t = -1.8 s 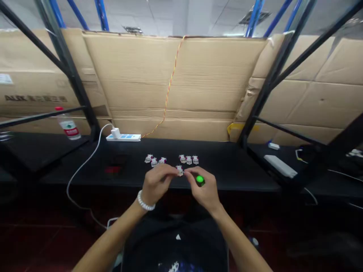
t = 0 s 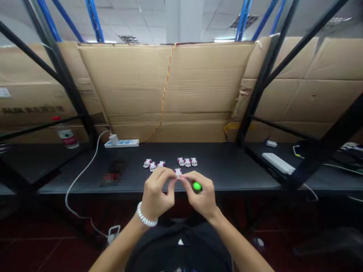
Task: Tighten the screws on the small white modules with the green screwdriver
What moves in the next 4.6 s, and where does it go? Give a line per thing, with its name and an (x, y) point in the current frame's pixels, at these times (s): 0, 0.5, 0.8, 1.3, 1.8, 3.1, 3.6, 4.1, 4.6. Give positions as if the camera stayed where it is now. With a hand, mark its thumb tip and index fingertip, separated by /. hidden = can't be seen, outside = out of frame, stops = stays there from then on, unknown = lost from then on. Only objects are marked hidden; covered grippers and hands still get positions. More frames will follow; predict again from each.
green-handled screwdriver: (197, 187) (198, 187) (198, 186) (197, 183) (194, 188) (195, 198) (197, 205) stops
left hand: (173, 177)/(177, 182) (177, 176)/(179, 177) (177, 176)/(179, 179) (181, 180)/(178, 181) (180, 177)/(180, 178) (178, 179)/(179, 182) (181, 187)/(184, 183) stops
right hand: (182, 179)/(179, 180) (184, 179)/(180, 180) (184, 179)/(180, 181) (182, 178)/(180, 182) (185, 179)/(182, 180) (187, 185)/(181, 181) (188, 192)/(181, 184) (187, 186)/(182, 184) (189, 190)/(181, 186)

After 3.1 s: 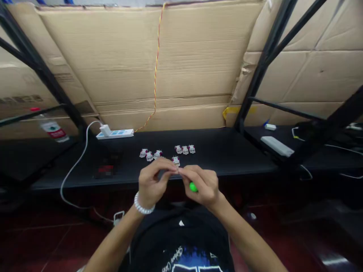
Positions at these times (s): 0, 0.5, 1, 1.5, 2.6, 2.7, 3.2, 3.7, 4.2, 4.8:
green-handled screwdriver: (193, 187) (195, 195) (195, 191) (195, 193) (187, 166) (185, 166) (182, 165) stops
left hand: (174, 168)/(175, 172) (178, 177)/(180, 173) (177, 174)/(182, 172) (177, 174)/(182, 174) (174, 162)/(175, 165) (174, 163)/(175, 165) (174, 162)/(177, 164) (171, 164)/(178, 162) (171, 165)/(177, 163) (174, 164)/(177, 165)
right hand: (185, 174)/(178, 171) (185, 182)/(177, 175) (184, 176)/(179, 174) (186, 180)/(178, 177) (179, 165)/(176, 166) (179, 166)/(176, 166) (180, 165)/(178, 164) (179, 166)/(177, 164) stops

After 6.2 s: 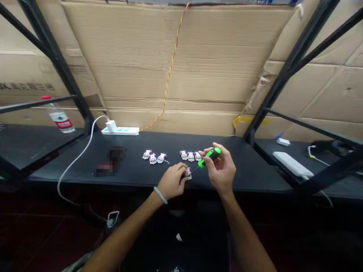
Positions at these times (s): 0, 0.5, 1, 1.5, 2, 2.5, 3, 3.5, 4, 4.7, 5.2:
green-handled screwdriver: (205, 159) (203, 160) (193, 157) (191, 157) (192, 158) (194, 160) (197, 160) (198, 161) (194, 158) stops
right hand: (204, 157)/(212, 145) (199, 161)/(209, 145) (190, 156)/(190, 140) (188, 156)/(186, 140) (186, 157)/(187, 143) (189, 155)/(190, 141) (193, 154)/(197, 138) (194, 154)/(198, 137) (197, 154)/(194, 135) (195, 153)/(192, 139) (196, 153)/(191, 138)

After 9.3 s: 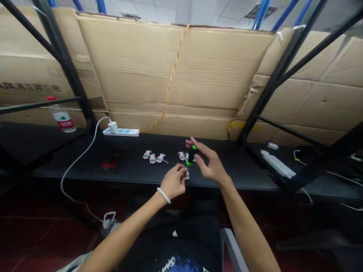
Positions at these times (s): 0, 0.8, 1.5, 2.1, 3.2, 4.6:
green-handled screwdriver: (191, 159) (192, 158) (191, 157) (191, 159) (193, 159) (222, 159)
right hand: (194, 155)/(189, 138) (190, 156)/(189, 141) (192, 155)/(188, 140) (194, 154)/(190, 139) (192, 155)/(189, 142) (227, 155)/(231, 144)

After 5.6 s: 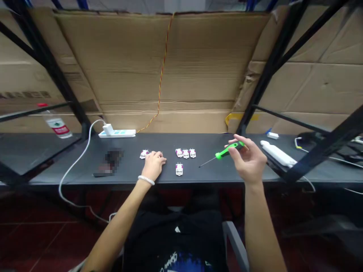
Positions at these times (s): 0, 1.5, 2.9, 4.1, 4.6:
green-handled screwdriver: (222, 153) (222, 154) (222, 154) (198, 156) (197, 157)
left hand: (164, 161)/(167, 162) (168, 168)/(171, 171) (180, 172)/(182, 174) (184, 174)/(185, 177) (185, 174)/(184, 177)
right hand: (228, 148)/(233, 137) (226, 149)/(231, 138) (226, 150)/(229, 138) (200, 154)/(204, 140) (198, 155)/(202, 140)

